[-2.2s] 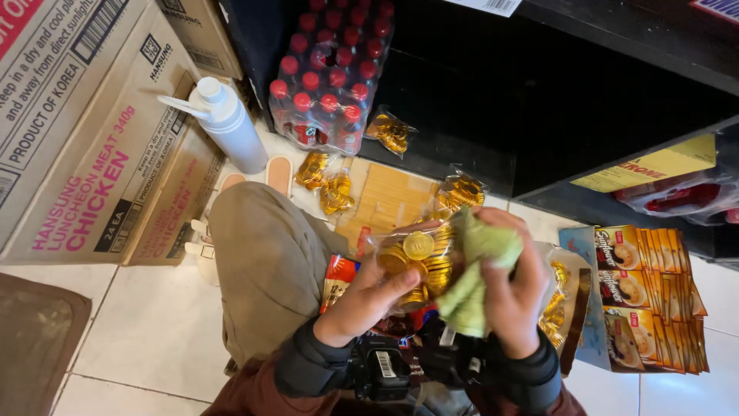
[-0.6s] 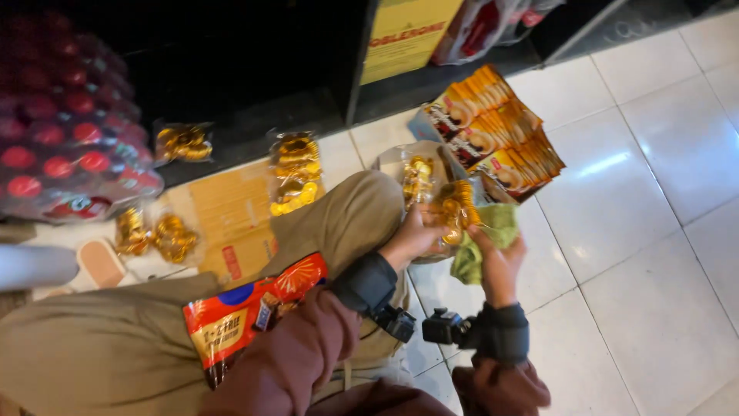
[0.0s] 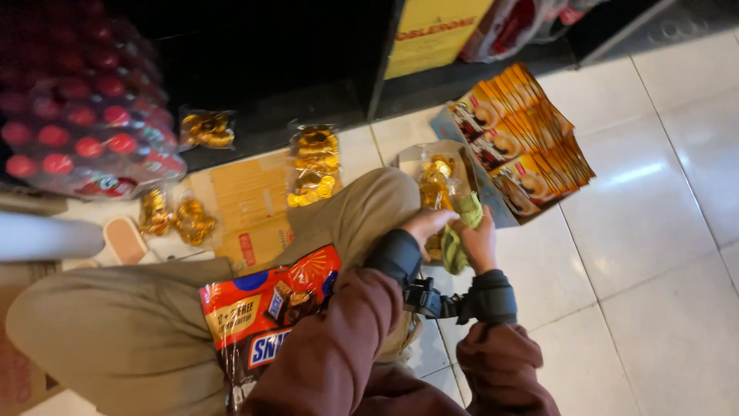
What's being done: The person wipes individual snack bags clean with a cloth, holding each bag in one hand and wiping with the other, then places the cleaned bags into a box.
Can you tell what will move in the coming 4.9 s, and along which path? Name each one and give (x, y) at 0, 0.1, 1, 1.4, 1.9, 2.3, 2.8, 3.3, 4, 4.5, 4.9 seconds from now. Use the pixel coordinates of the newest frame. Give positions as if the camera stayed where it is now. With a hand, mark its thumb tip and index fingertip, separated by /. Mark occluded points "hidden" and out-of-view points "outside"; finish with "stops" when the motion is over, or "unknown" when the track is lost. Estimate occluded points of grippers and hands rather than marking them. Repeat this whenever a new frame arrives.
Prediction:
green cloth: (461, 231) (461, 234) (330, 152) (322, 159) (303, 163) (258, 201) (233, 210) (207, 232) (228, 241) (290, 224) (285, 246)
clear bag of gold coins: (439, 235) (436, 239) (413, 245) stops
clear bag of gold coins: (315, 147) (315, 147) (315, 163) (313, 160) (302, 164) (288, 202) (288, 222) (287, 240) (286, 256) (300, 262) (301, 274)
left hand: (458, 215)/(453, 220) (457, 211)/(450, 213) (273, 164)/(272, 155) (284, 167)/(286, 160) (273, 182)/(271, 160) (237, 223)/(252, 190) (187, 263)/(241, 219) (174, 272)/(225, 227) (161, 286)/(219, 238) (152, 293)/(228, 249) (168, 284)/(235, 253)
right hand: (453, 220)/(465, 207) (449, 223)/(473, 209) (337, 131)/(325, 131) (319, 166)/(319, 148) (294, 141)/(289, 141) (264, 211)/(258, 165) (248, 220)/(213, 194) (232, 251)/(187, 230) (228, 251)/(208, 190) (286, 193)/(267, 184) (263, 250)/(258, 238)

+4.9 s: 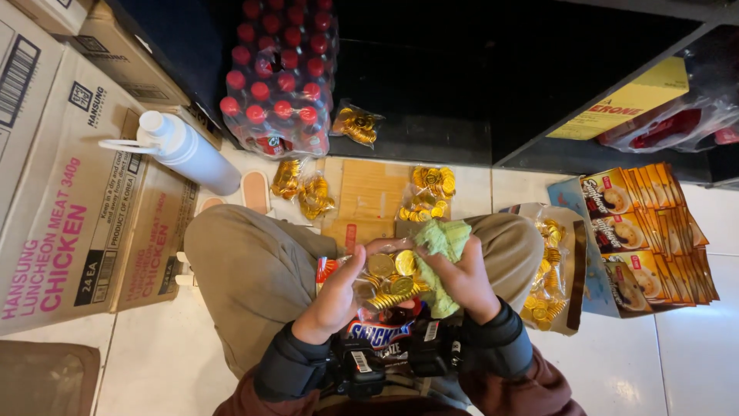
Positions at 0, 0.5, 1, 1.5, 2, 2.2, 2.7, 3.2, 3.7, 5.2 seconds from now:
green cloth: (441, 260) (452, 250) (427, 270) (347, 288) (408, 281) (350, 307) (304, 318) (155, 363) outside outside
clear bag of gold coins: (391, 281) (376, 270) (376, 272) (358, 239) (357, 276) (328, 291) (250, 333) (160, 381) outside (124, 412)
left hand: (357, 244)/(404, 245) (336, 241)/(387, 237) (344, 245)/(377, 237) (324, 249)/(339, 232) (313, 252)/(334, 247) (315, 253)/(324, 246) (268, 263)/(319, 233) (41, 381)/(100, 342) outside outside
right hand: (421, 253)/(421, 241) (462, 226)/(452, 216) (417, 258)/(416, 245) (344, 320)/(338, 282) (410, 254)/(397, 234) (362, 298)/(351, 268) (315, 320)/(304, 292) (120, 359)/(123, 333) outside outside

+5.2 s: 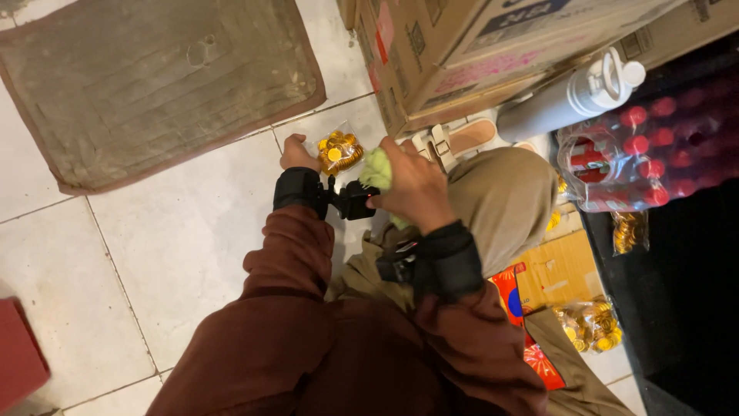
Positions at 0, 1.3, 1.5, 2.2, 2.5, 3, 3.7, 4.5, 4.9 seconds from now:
green cloth: (379, 176) (651, 396) (629, 382) (620, 381) outside outside outside outside outside
clear bag of gold coins: (338, 150) (379, 149) stops
clear bag of gold coins: (600, 326) (600, 326) (596, 335) (595, 339) (640, 366) (731, 408) (672, 382) outside (688, 393)
left hand: (315, 155)/(300, 139) (629, 309)/(617, 303) (608, 320)/(603, 317) (611, 343)/(599, 335) (649, 368)/(639, 355) outside outside outside outside
right hand: (372, 207)/(386, 152) (647, 392)/(658, 384) (626, 382)/(632, 373) (643, 379)/(632, 373) (699, 415)/(689, 405) outside outside outside outside

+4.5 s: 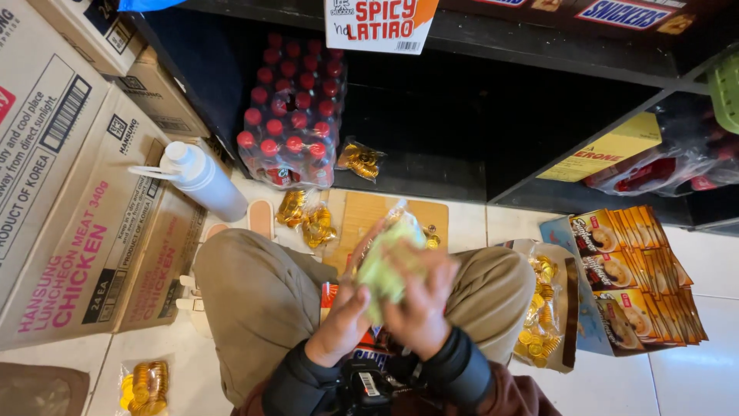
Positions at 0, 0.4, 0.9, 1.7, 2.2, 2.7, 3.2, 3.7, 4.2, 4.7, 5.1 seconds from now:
green cloth: (388, 263) (410, 255) (407, 305) (317, 305) outside (209, 399) (158, 409) (397, 239) (431, 241) (431, 242) (438, 238)
clear bag of gold coins: (383, 231) (369, 277) (392, 290) (273, 315) outside outside (165, 403) stops
clear bag of gold coins: (430, 237) (430, 237) (430, 237) (430, 237) (430, 237) (430, 237) (430, 237) (417, 242) (404, 246) (400, 249) (408, 240)
left hand: (366, 288)/(381, 224) (394, 295)/(388, 241) (389, 288)/(361, 258) (277, 323)/(228, 304) outside outside outside (237, 249)/(237, 240) (384, 226)/(383, 230) (400, 224)/(396, 232) (407, 235)/(401, 234)
right hand: (394, 283)/(396, 244) (417, 258)/(414, 225) (411, 274)/(387, 272) (293, 332)/(294, 290) outside (199, 403)/(188, 387) (140, 403)/(130, 390) (401, 227)/(394, 221) (436, 233)/(431, 229) (436, 229)/(430, 227) (449, 224)/(438, 223)

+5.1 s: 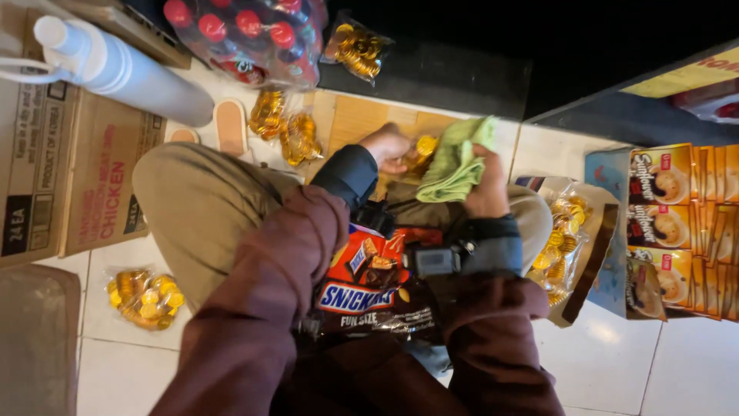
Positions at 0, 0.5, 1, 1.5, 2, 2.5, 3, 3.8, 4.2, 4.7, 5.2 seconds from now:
green cloth: (455, 162) (462, 236) (329, 211) (321, 216) (365, 183) (389, 179) (399, 231) (374, 199) (312, 266) (368, 205) (390, 211)
clear bag of gold coins: (420, 154) (390, 193) (368, 168) (364, 159) (324, 213) (340, 214) (345, 218) (340, 226) (342, 196) (336, 233) (336, 224)
left hand: (418, 151)/(411, 149) (375, 177)/(399, 168) (319, 206)/(356, 154) (280, 206)/(347, 179) (255, 216)/(342, 162) (287, 211)/(340, 180) (304, 189)/(329, 187) (306, 218)/(352, 186) (287, 205)/(346, 188) (282, 189)/(348, 180) (315, 249)/(340, 195)
right hand: (473, 146)/(459, 142) (503, 206)/(474, 189) (330, 245)/(321, 202) (303, 248)/(312, 211) (342, 198)/(357, 166) (381, 171)/(387, 145) (360, 245)/(383, 192) (366, 203)/(372, 153) (311, 273)/(305, 240) (342, 193)/(357, 150) (372, 191)/(370, 184)

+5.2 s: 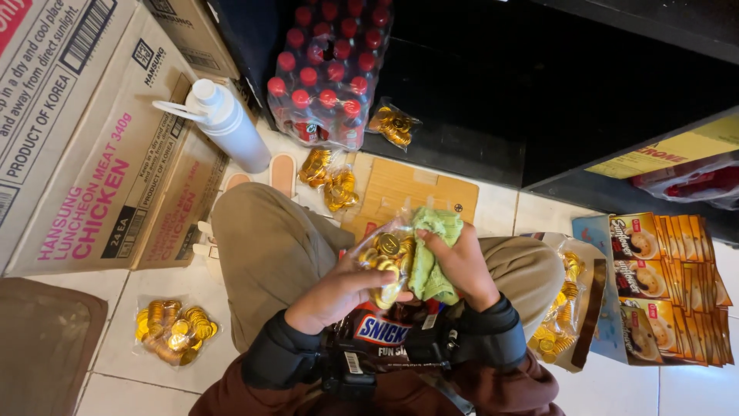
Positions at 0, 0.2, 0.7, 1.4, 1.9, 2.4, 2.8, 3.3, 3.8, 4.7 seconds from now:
green cloth: (434, 252) (439, 249) (435, 253) (273, 328) (211, 374) (206, 351) (168, 351) (388, 219) (450, 184) (459, 171)
clear bag of gold coins: (387, 259) (384, 257) (384, 245) (227, 311) (176, 366) (184, 347) (166, 336) stops
clear bag of gold coins: (393, 125) (393, 125) (393, 125) (393, 125) (393, 125) (393, 125) (393, 125) (393, 125) (402, 144) (417, 148)
left hand: (383, 269)/(401, 232) (386, 266)/(396, 231) (373, 261)/(376, 233) (149, 349)/(157, 331) (142, 400)/(132, 393) (159, 371)/(139, 372) (136, 378)/(111, 386) (251, 226)/(257, 224) (401, 141)/(401, 137) (419, 140)/(414, 136)
right hand: (421, 233)/(418, 229) (430, 229)/(425, 222) (429, 228)/(428, 224) (246, 312)/(248, 308) (185, 362)/(183, 355) (187, 327)/(188, 323) (158, 318)/(157, 319) (398, 202)/(385, 192) (467, 176)/(460, 168) (476, 161)/(466, 159)

